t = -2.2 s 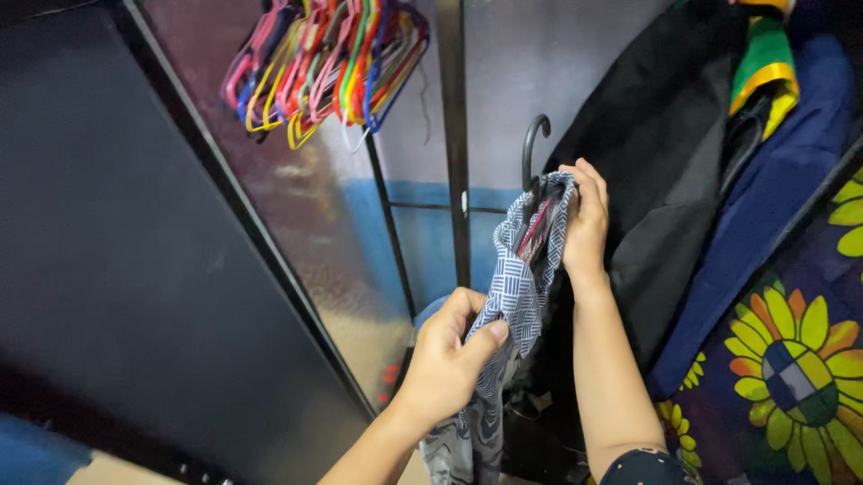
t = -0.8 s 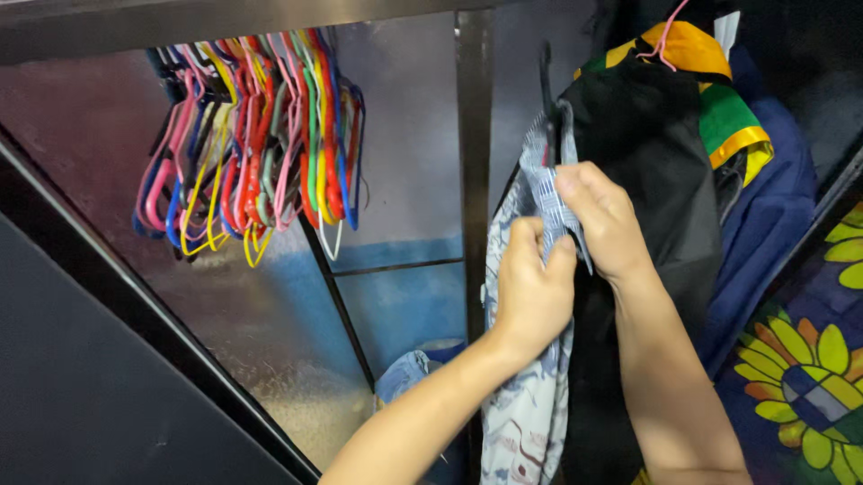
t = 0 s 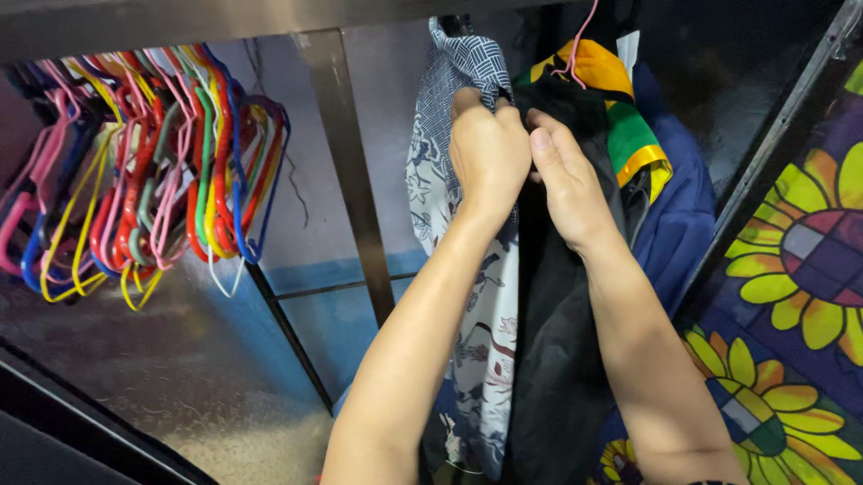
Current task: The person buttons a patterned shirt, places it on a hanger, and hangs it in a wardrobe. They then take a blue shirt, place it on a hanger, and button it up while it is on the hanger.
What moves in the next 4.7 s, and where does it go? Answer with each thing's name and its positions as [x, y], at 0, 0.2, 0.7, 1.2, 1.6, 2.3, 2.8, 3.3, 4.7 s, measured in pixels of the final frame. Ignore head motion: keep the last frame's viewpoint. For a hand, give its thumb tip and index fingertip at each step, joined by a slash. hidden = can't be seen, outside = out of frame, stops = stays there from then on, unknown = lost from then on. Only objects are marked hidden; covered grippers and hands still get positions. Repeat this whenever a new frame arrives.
blue and white patterned shirt: [475, 269] [473, 275] [481, 300] [469, 225] [466, 234] [492, 237] [512, 247] [508, 236] [510, 219]
black plastic hanger: [456, 24] [467, 37] [519, 81] [495, 23] [462, 46] [476, 36] [522, 49] [529, 50] hidden
left hand: [504, 99]/[482, 100] [498, 120]/[479, 117] [518, 167]/[506, 161] [535, 100]/[517, 98] [535, 126]/[484, 91] [414, 15]/[418, 13] [447, 38]/[446, 31] [448, 10]/outside outside
right hand: [542, 135]/[531, 112] [541, 131]/[534, 109] [519, 132]/[534, 100] [534, 90]/[532, 76] [522, 101]/[525, 92] [505, 111]/[517, 71] [557, 111]/[556, 62] [569, 88]/[592, 43] [570, 22]/[573, 20]

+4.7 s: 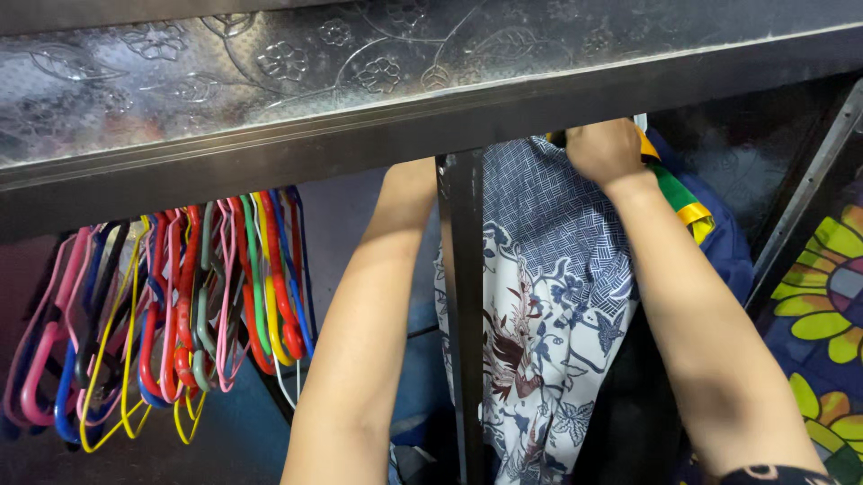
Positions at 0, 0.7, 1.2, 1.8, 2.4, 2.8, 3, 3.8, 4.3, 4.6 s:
blue and white patterned shirt: [537, 296] [520, 338] [568, 332] [576, 304] [553, 297] [542, 306] [548, 310] [609, 313] [625, 334] [624, 339]
black plastic hanger: hidden [554, 164] [554, 164] [616, 106] hidden hidden hidden [600, 120] stops
left hand: [455, 95]/[452, 91] [383, 215]/[437, 179] [577, 195]/[549, 160] [633, 158]/[577, 111] [524, 309]/[520, 287] [431, 275]/[426, 260] [427, 272]/[411, 252] [474, 251]/[457, 232] [590, 183]/[569, 129] [614, 155]/[586, 164]
right hand: [569, 115]/[569, 112] [581, 237]/[602, 208] [621, 280]/[651, 230] [630, 322]/[640, 260] [651, 350]/[679, 322] [696, 359]/[694, 373] [669, 403]/[670, 388] [793, 396]/[812, 373] [732, 269]/[756, 229] [726, 293]/[748, 247]

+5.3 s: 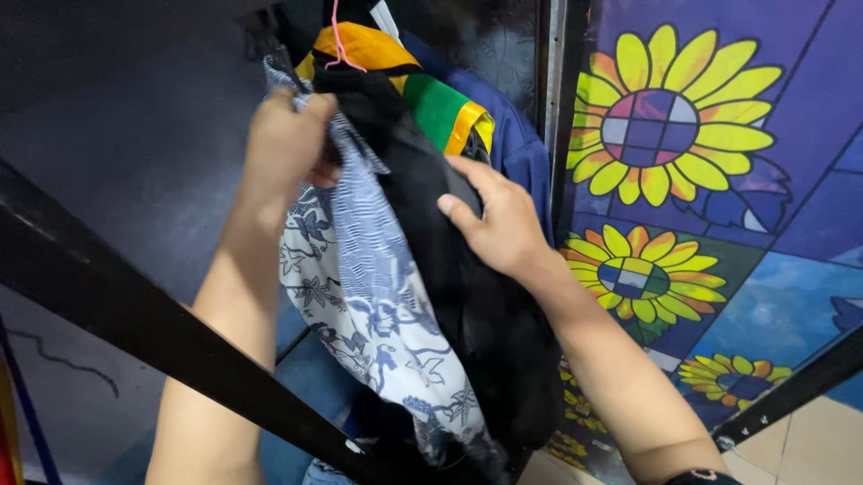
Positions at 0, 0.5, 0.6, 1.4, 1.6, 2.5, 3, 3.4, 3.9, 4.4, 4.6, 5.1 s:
blue and white patterned shirt: [364, 276] [339, 270] [336, 276] [308, 283] [306, 295] [284, 302] [278, 294] [368, 282] [416, 284] [418, 282] [403, 287] [384, 287]
black plastic hanger: [280, 57] [257, 68] [247, 75] hidden hidden hidden hidden hidden hidden hidden hidden hidden
left hand: [328, 96]/[315, 95] [348, 126]/[285, 94] [349, 130]/[268, 104] [340, 364]/[340, 341] [353, 380]/[368, 357] [186, 344]/[231, 327] [276, 415]/[255, 394] [383, 325]/[380, 329] [406, 369]/[407, 365] [417, 386]/[420, 365] [413, 390]/[418, 371] [410, 397]/[407, 372]
right hand: [443, 200]/[446, 153] [423, 208]/[418, 167] [433, 211]/[435, 175] [413, 296]/[421, 282] [405, 316]/[420, 292] [394, 353]/[398, 325] [390, 297]/[381, 273] [429, 320]/[427, 306] [464, 337]/[455, 334] [462, 389]/[460, 367] [464, 379]/[463, 378] [464, 373]/[467, 371]

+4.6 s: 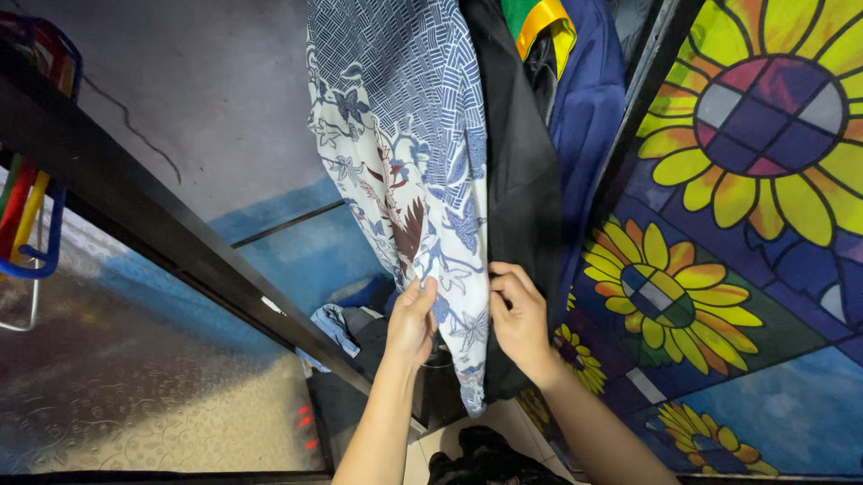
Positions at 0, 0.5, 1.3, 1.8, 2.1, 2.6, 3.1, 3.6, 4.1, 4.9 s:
blue and white patterned shirt: [407, 168] [378, 161] [389, 163] [347, 175] [367, 171] [230, 203] stops
blue plastic hanger: [47, 222] [47, 222] [47, 222] [47, 222] [47, 222] [47, 222] [47, 222] [47, 222] [47, 222] outside
left hand: [433, 281]/[446, 265] [425, 286]/[433, 262] [457, 325]/[446, 314] [444, 351]/[451, 333] [426, 362]/[433, 334] [295, 357]/[304, 330] outside outside [3, 90]/outside [22, 86]/outside
right hand: [488, 290]/[487, 289] [489, 284]/[493, 283] [476, 292]/[484, 268] [394, 324]/[375, 289] [421, 305]/[436, 282] [346, 251]/[338, 234] [90, 114]/[85, 122] [113, 128]/[103, 122] [126, 150]/[108, 149] [118, 148]/[110, 141]

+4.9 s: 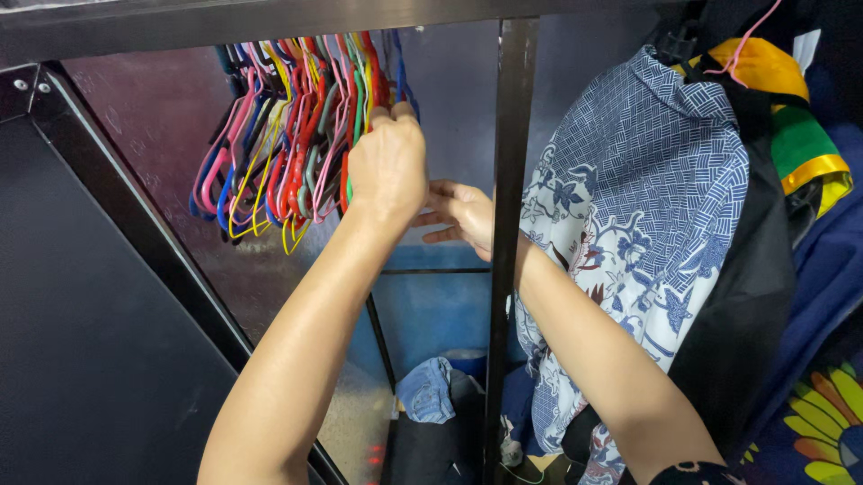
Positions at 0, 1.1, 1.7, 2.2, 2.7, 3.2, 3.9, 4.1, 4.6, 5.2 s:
blue plastic hanger: [405, 94] [433, 117] [450, 142] [414, 166] [366, 237] [338, 302] outside outside outside hidden
left hand: [404, 150]/[399, 122] [419, 124]/[413, 118] [463, 161]/[436, 148] [420, 141]/[416, 139] [346, 228]/[362, 221] [327, 335]/[338, 320] outside outside outside unknown
right hand: [427, 196]/[413, 190] [433, 182]/[427, 177] [466, 188]/[455, 183] [484, 197]/[471, 195] [541, 226]/[537, 210] [371, 316]/[361, 277] [314, 466]/[297, 470] outside outside unknown

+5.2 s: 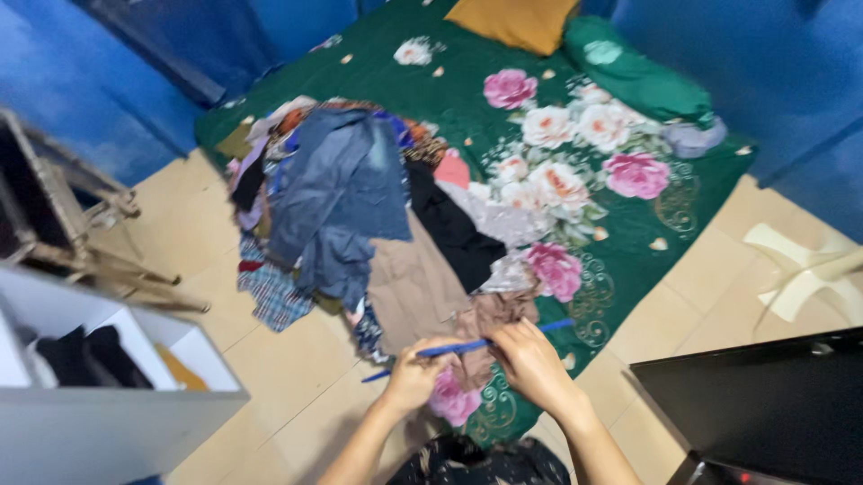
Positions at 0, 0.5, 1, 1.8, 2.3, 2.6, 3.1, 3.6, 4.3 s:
blue plastic hanger: [465, 348] [311, 297] [249, 220] [283, 167] [298, 132] [317, 127] [320, 138] [310, 142] [345, 184]
gray-blue shirt: [330, 202] [330, 202] [330, 202] [330, 202] [330, 202] [330, 202] [330, 202] [330, 202] [314, 188]
left hand: [451, 356]/[459, 345] [298, 314]/[306, 303] [227, 247]/[232, 241] [251, 171]/[257, 170] [293, 151]/[293, 148] [320, 148]/[318, 145] [328, 149]/[322, 146] [318, 152]/[307, 148] [335, 194]/[334, 191]
right hand: [494, 353]/[487, 335] [325, 296]/[314, 278] [251, 204]/[256, 200] [294, 155]/[298, 147] [355, 185]/[374, 181] [385, 177]/[397, 175] [367, 188]/[373, 188] [372, 199]/[376, 200] [359, 186]/[354, 187]

